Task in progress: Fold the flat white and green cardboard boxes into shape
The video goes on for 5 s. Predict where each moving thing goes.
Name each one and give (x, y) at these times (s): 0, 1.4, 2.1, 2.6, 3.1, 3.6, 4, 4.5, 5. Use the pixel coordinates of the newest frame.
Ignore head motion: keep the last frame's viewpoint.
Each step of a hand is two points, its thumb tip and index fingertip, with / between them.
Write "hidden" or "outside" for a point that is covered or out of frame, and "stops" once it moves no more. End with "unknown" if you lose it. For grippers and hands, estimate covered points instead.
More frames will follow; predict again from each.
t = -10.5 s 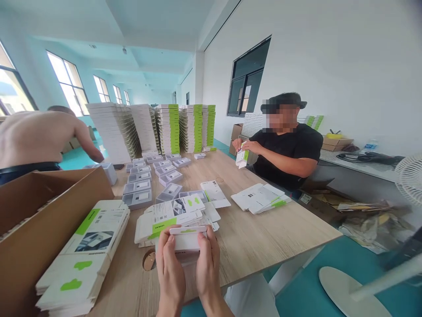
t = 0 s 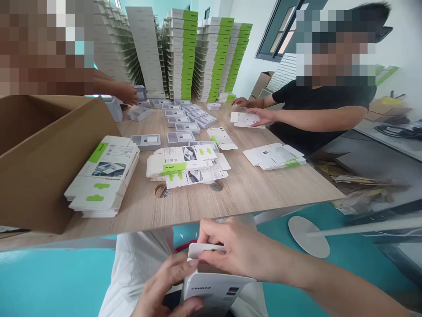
white and green cardboard box: (212, 289) (200, 272) (190, 187) (188, 192) (191, 194) (188, 189) (187, 194) (192, 187) (189, 183)
left hand: (199, 303)/(199, 265) (181, 250)/(192, 241) (166, 181)/(178, 171) (172, 179)/(182, 183) (172, 180)/(166, 185) (174, 174)/(173, 176) (176, 179)/(176, 183) (179, 175)/(180, 175) (182, 174)/(176, 173)
right hand: (205, 255)/(210, 253) (214, 233)/(209, 258) (216, 185)/(193, 189) (206, 180)/(190, 183) (211, 184)/(211, 178) (206, 182)/(204, 177) (201, 182)/(197, 181) (203, 178)/(199, 175) (194, 173)/(193, 172)

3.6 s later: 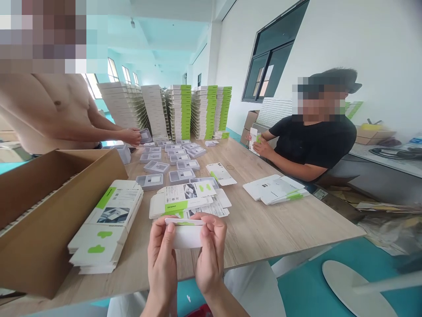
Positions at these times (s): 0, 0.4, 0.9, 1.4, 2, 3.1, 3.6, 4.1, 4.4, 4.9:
white and green cardboard box: (187, 236) (186, 241) (191, 233) (188, 228) (192, 227) (193, 234) (179, 259) (186, 234) (193, 240) (244, 199)
left hand: (173, 221)/(173, 221) (175, 224)/(176, 229) (178, 221)/(180, 219) (181, 219)/(176, 217) (179, 216)/(185, 214) (192, 219)/(177, 210) (171, 212)/(162, 216) (184, 242)/(184, 242) (190, 239)/(190, 239) (173, 229)/(175, 227)
right hand: (204, 227)/(201, 222) (199, 227)/(195, 225) (202, 222)/(197, 219) (192, 218)/(192, 215) (194, 215)/(195, 209) (206, 211)/(197, 209) (189, 242)/(185, 227) (197, 247)/(197, 231) (208, 243)/(206, 231) (256, 196)/(257, 200)

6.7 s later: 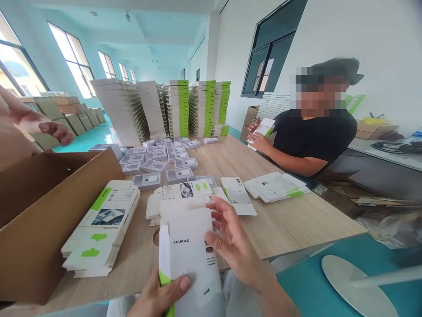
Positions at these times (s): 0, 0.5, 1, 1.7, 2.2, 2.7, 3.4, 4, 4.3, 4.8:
white and green cardboard box: hidden (186, 250) (185, 259) (186, 274) (202, 291) (201, 310) outside outside outside outside
right hand: (206, 230)/(204, 209) (199, 242)/(190, 230) (200, 251)/(202, 223) (210, 273)/(211, 257) (209, 267)/(195, 241) (213, 272)/(182, 274) (214, 305)/(191, 299) (192, 293)/(211, 314) (212, 309)/(207, 307) (209, 313)/outside

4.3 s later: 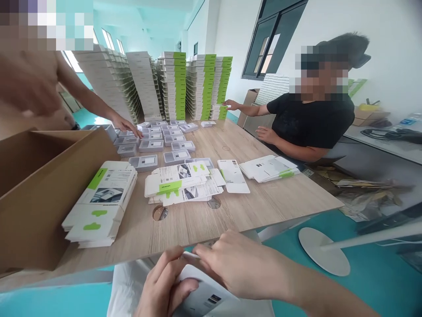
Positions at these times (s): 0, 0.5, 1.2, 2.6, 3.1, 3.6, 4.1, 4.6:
white and green cardboard box: (203, 291) (197, 292) (192, 289) (200, 286) (197, 292) (197, 291) (196, 292) (197, 296)
left hand: (191, 284)/(192, 268) (186, 290)/(189, 258) (190, 270)/(198, 270) (186, 266)/(197, 253) (180, 269)/(188, 256) (192, 269)/(193, 249) (195, 273)/(189, 247) (196, 276)/(189, 254)
right hand: (209, 266)/(205, 265) (206, 270)/(222, 281) (205, 256)/(206, 261) unknown

